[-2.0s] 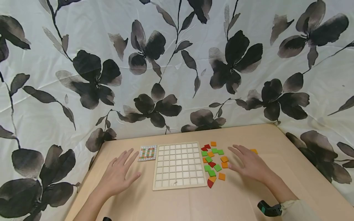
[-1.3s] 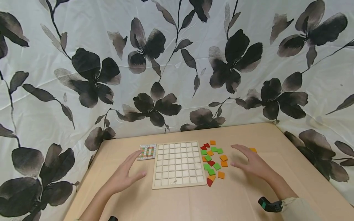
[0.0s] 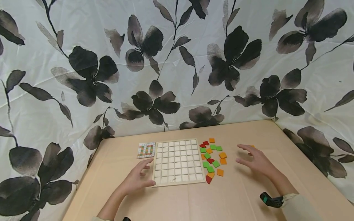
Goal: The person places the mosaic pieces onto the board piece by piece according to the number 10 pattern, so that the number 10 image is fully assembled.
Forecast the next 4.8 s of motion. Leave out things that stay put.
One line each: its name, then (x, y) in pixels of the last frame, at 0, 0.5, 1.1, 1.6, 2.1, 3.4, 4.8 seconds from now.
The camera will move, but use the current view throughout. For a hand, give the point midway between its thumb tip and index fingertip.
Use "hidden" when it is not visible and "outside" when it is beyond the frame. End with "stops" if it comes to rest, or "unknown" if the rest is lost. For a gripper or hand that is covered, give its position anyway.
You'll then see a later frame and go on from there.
orange square mosaic tile: (253, 147) (253, 147) (253, 147) (253, 147) (249, 148) (242, 148) (221, 145)
right hand: (237, 153) (244, 151) (248, 148) (250, 148) (250, 149) (242, 150) (221, 146)

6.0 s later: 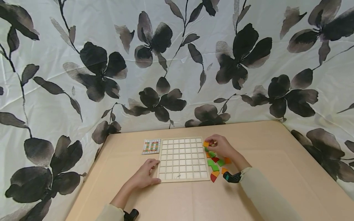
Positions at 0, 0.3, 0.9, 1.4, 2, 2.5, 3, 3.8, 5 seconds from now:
orange square mosaic tile: (206, 144) (201, 145) (190, 145) (181, 146) (172, 145) (166, 143) (165, 142) (164, 146) (164, 146)
right hand: (205, 146) (200, 146) (189, 147) (180, 148) (172, 147) (166, 145) (164, 144) stops

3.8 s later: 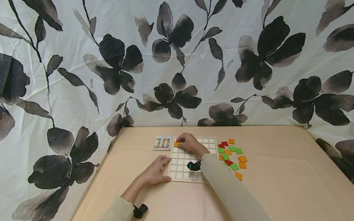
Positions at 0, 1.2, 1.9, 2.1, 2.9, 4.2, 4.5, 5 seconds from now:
right hand: (175, 145) (176, 143) (188, 142) (193, 142) (210, 145) (225, 157) stops

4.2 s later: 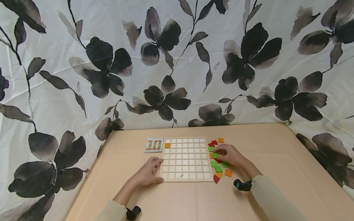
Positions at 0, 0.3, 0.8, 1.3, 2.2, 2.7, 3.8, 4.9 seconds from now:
green square mosaic tile: (215, 155) (215, 155) (214, 155) (214, 155) (199, 153) (192, 151) (178, 148) (174, 145)
right hand: (214, 156) (213, 156) (213, 157) (212, 157) (196, 155) (190, 153) (176, 150) (172, 147)

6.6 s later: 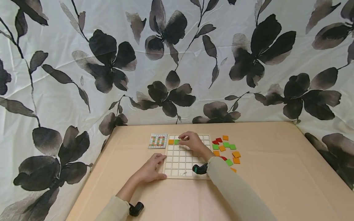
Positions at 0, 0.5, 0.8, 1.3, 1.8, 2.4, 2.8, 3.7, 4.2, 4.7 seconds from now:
orange square mosaic tile: (216, 153) (216, 153) (216, 153) (216, 153) (216, 153) (216, 153) (216, 154) (213, 153) (204, 153) (196, 153)
right hand: (177, 141) (185, 140) (189, 142) (197, 144) (207, 149) (214, 154) (215, 155) (211, 155) (202, 156) (194, 154)

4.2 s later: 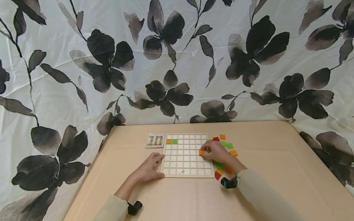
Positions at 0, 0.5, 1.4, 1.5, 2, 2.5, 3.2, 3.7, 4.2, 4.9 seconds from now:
orange square mosaic tile: (202, 152) (194, 151) (182, 148) (182, 148) (179, 148) (177, 148) (175, 147) stops
right hand: (200, 154) (192, 153) (180, 150) (179, 150) (176, 149) (175, 148) (173, 149) (173, 148) (176, 147) (186, 145)

